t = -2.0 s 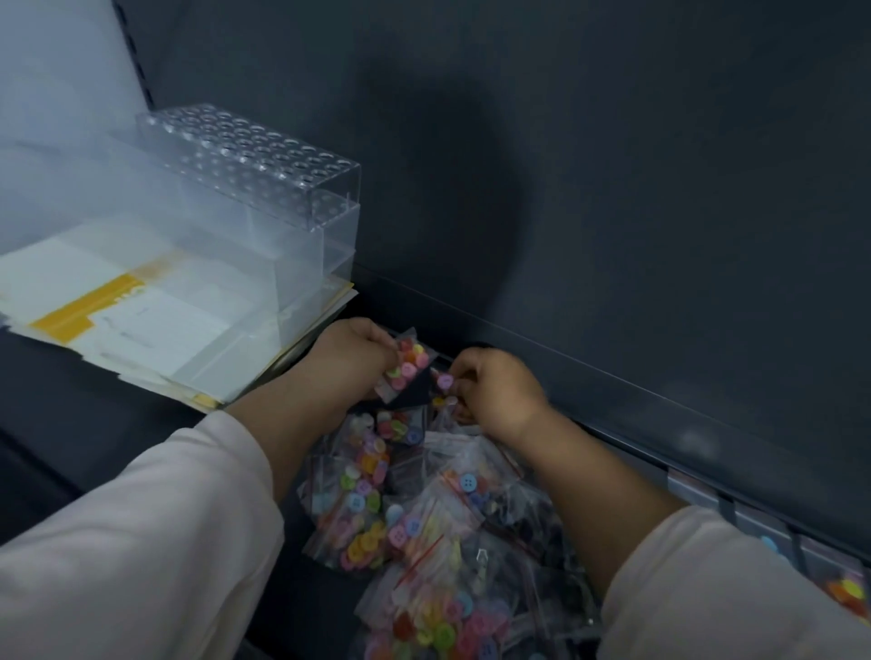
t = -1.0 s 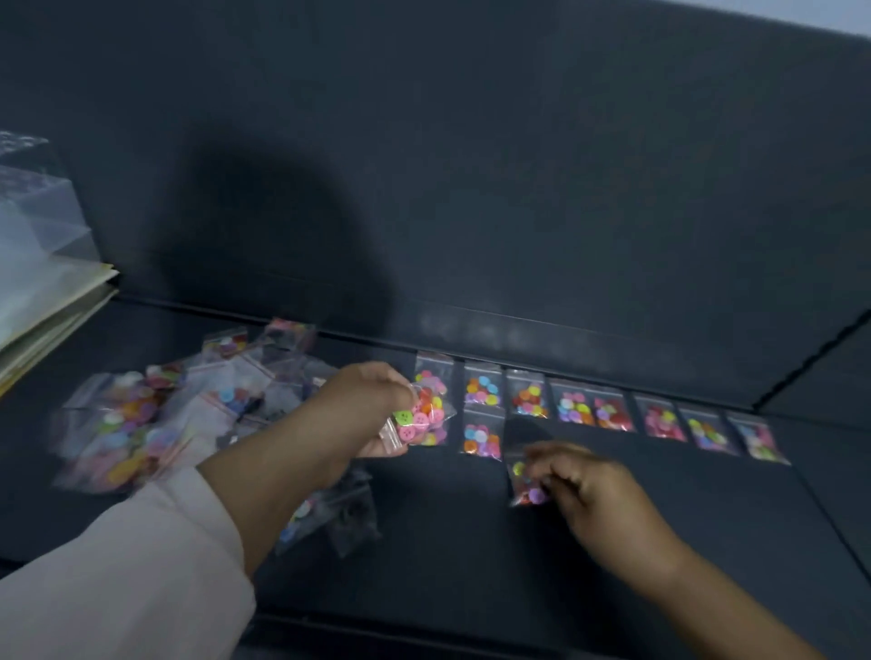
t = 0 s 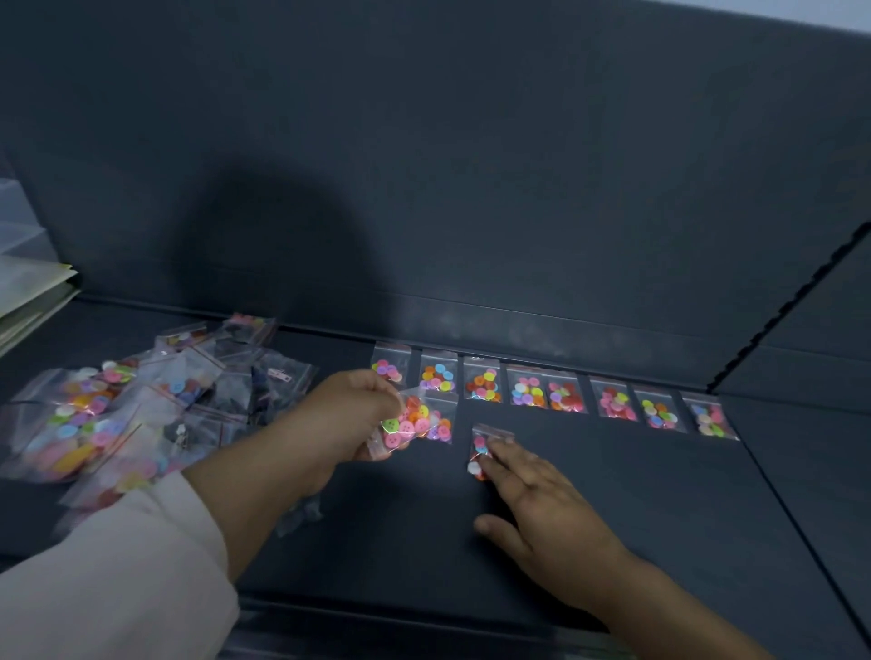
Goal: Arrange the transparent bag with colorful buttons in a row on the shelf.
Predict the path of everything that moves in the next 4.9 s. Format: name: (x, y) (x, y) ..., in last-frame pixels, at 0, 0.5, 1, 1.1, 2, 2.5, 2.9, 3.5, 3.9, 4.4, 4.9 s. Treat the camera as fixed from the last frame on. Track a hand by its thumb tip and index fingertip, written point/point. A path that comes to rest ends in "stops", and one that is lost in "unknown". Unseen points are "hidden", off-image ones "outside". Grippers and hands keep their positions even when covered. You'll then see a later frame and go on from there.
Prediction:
clear bag of colorful buttons: (485, 453) (483, 429) (483, 428) (483, 428) (495, 427) (495, 426) (494, 423) (489, 426) stops
clear bag of mostly pink buttons: (404, 422) (415, 423) (430, 418) (449, 429) (544, 467) (529, 437) (525, 434) (531, 435) stops
clear bag of green, yellow and pink buttons: hidden hidden hidden hidden hidden hidden hidden hidden hidden (148, 470) (178, 402)
left hand: (399, 410)/(403, 410) (412, 406)/(416, 406) (423, 429)/(437, 409) (440, 435)/(454, 415) (513, 465)/(516, 420) (513, 469)/(515, 418) (512, 468)/(516, 412) (417, 419)/(418, 364) (191, 373)/(190, 344) (115, 484)/(112, 451) (129, 420)/(114, 411)
right hand: (483, 522)/(475, 439) (481, 492)/(472, 414) (483, 444)/(482, 396) (488, 425)/(481, 401) (556, 503)/(543, 440) (548, 485)/(526, 409) (533, 485)/(524, 409) (446, 443)/(437, 381) (261, 417)/(265, 382) (140, 478)/(164, 427) (176, 412)/(175, 414)

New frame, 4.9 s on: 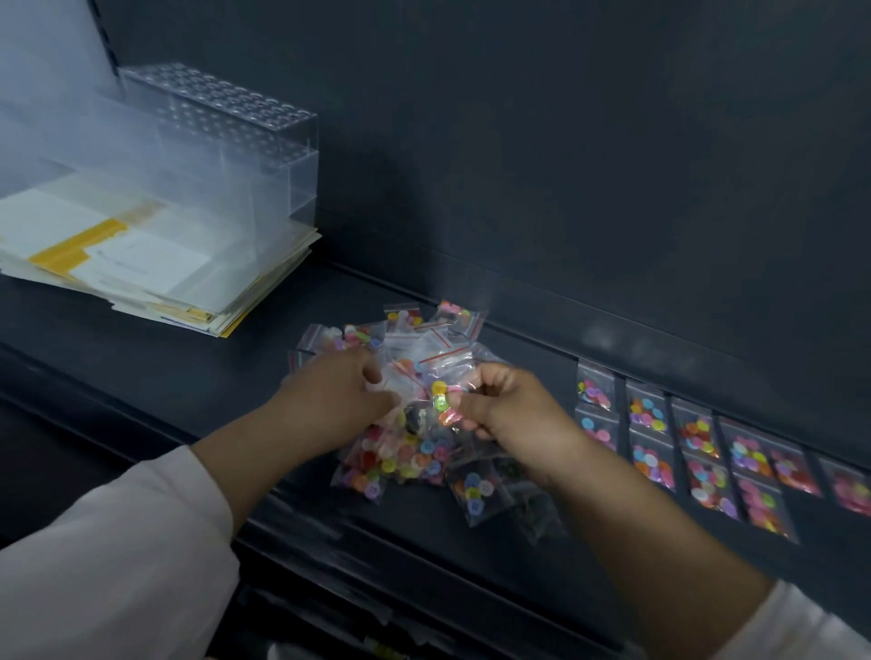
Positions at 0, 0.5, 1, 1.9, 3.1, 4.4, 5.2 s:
clear bag of green, yellow and pink buttons: (452, 389) (475, 389) (495, 400) (620, 441) (839, 539) (870, 549) (870, 549)
clear bag of red, blue and yellow buttons: hidden hidden (450, 442) (614, 458) outside outside outside
left hand: (399, 394)/(383, 381) (415, 393)/(402, 375) (440, 451)/(428, 446) (552, 399)/(557, 401) (780, 478)/(785, 469) (864, 531)/(869, 513) (860, 579)/(830, 506)
right hand: (445, 398)/(452, 402) (469, 400)/(475, 399) (485, 411)/(490, 412) (606, 444)/(606, 438) (862, 578)/(819, 538) outside outside

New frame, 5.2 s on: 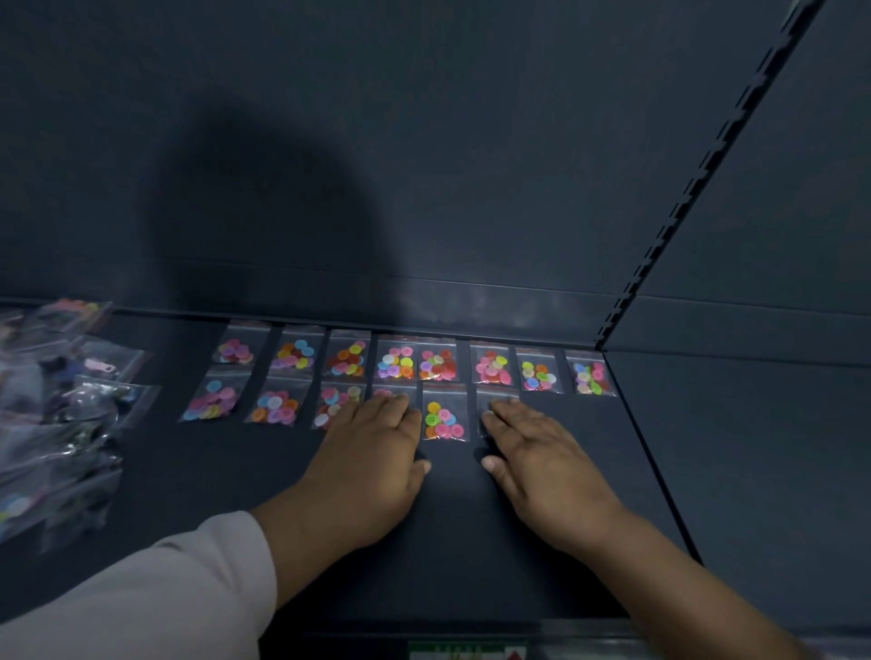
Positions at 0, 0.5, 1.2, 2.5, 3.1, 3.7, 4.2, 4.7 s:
clear bag of green, yellow and pink buttons: (444, 414) (442, 413) (411, 414) stops
clear bag of orange, pink and yellow buttons: hidden hidden hidden hidden outside outside outside (39, 395)
left hand: (435, 446)/(428, 386) (461, 474)/(460, 403) (361, 433)/(362, 377) outside outside outside outside outside
right hand: (482, 450)/(479, 398) (489, 457)/(475, 397) (385, 421)/(381, 364) outside outside outside outside (45, 358)/(19, 347)

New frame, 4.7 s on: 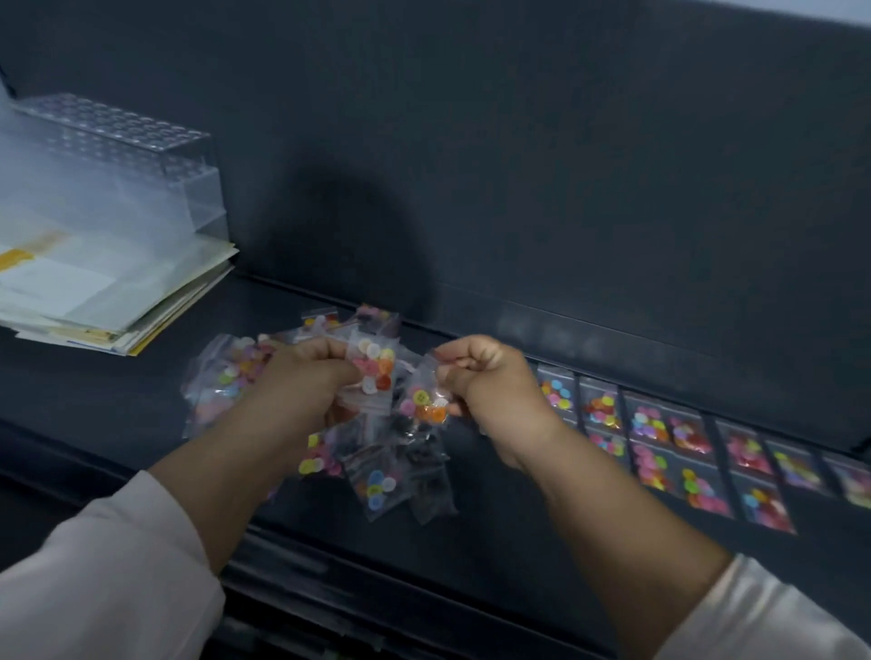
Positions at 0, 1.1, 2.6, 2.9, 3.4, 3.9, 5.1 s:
clear bag of orange, pink and yellow buttons: (426, 396) (836, 550) outside outside (863, 536) (861, 536) hidden
clear bag of white, red and yellow buttons: (370, 367) outside outside outside outside outside hidden
left hand: (361, 375)/(366, 366) (765, 486)/(777, 470) outside outside outside outside (395, 422)/(362, 379)
right hand: (438, 369)/(432, 358) outside/(856, 495) outside outside outside outside (447, 432)/(447, 385)

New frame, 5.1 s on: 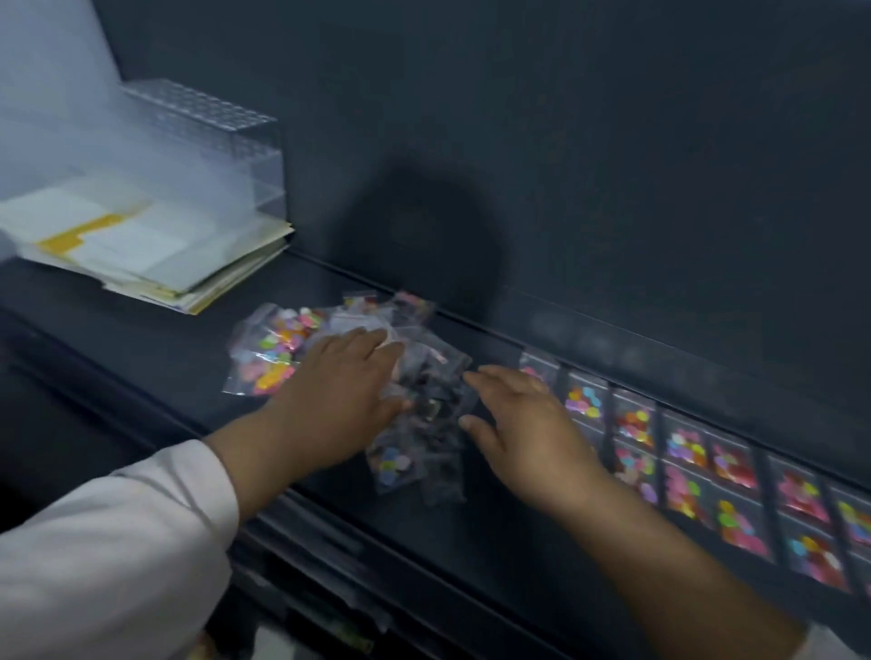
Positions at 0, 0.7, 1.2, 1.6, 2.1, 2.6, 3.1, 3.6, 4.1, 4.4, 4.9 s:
clear bag of orange and purple buttons: hidden (290, 435) (322, 394) (351, 388) (521, 474) (527, 484) (521, 479) (521, 474) (510, 468) stops
clear bag of mostly blue buttons: (393, 464) (381, 461) (374, 478) (397, 438) (573, 499) (566, 510) (560, 496) stops
left hand: (410, 400)/(387, 357) (288, 420)/(284, 408) (326, 382)/(320, 373) (347, 374)/(356, 364) (527, 451)/(539, 436) (520, 477)/(531, 480) (536, 490)/(524, 476) (533, 481)/(528, 469) (511, 462)/(508, 441) (418, 423)/(423, 411) (313, 384)/(316, 361)
right hand: (462, 417)/(469, 373) (390, 434)/(402, 416) (381, 459)/(392, 439) (403, 439)/(406, 443) (594, 488)/(589, 503) (570, 521)/(562, 513) (559, 502)/(557, 496) (557, 498)/(557, 498) (547, 476)/(545, 458) (457, 437)/(458, 415) (356, 388)/(364, 378)

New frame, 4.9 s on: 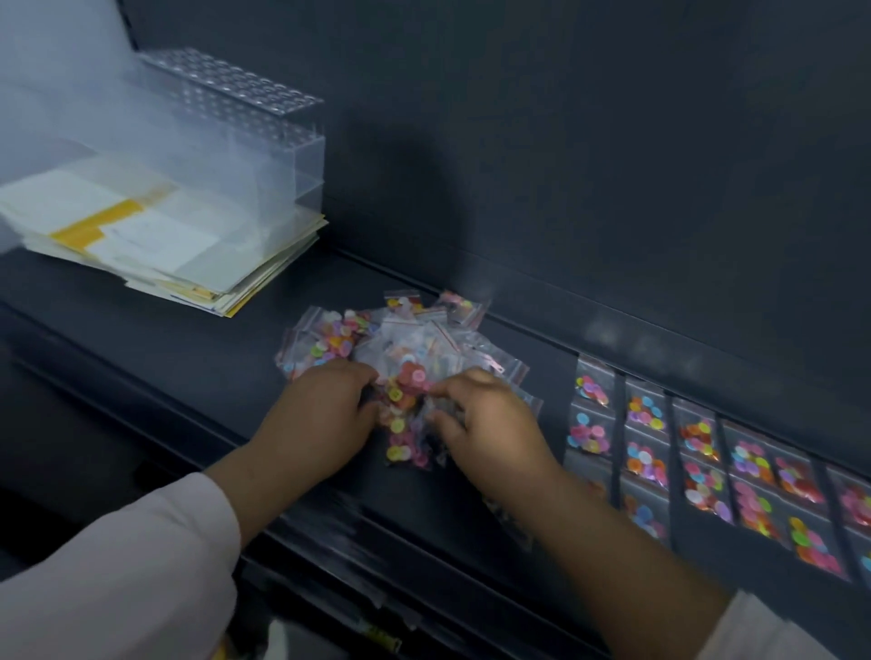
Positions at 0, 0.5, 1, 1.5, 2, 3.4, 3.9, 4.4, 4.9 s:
clear bag of yellow and white buttons: (397, 422) (393, 413) (393, 406) (491, 435) (678, 537) (739, 570) (730, 558) stops
clear bag of red and pink buttons: (414, 376) (417, 379) (441, 387) (573, 449) (803, 630) (812, 611) (799, 599) stops
left hand: (379, 401)/(377, 373) (402, 402)/(376, 389) (378, 402)/(375, 407) (486, 419)/(485, 416) (662, 534)/(688, 500) outside/(766, 563) (780, 653)/(759, 554) (769, 626)/(749, 527) (548, 512)/(517, 436)
right hand: (430, 406)/(432, 394) (427, 384)/(422, 364) (460, 380)/(438, 373) (576, 444)/(568, 434) (799, 613)/(812, 611) outside/(790, 584) (813, 651)/(775, 573) (800, 621)/(765, 552) (582, 517)/(561, 461)

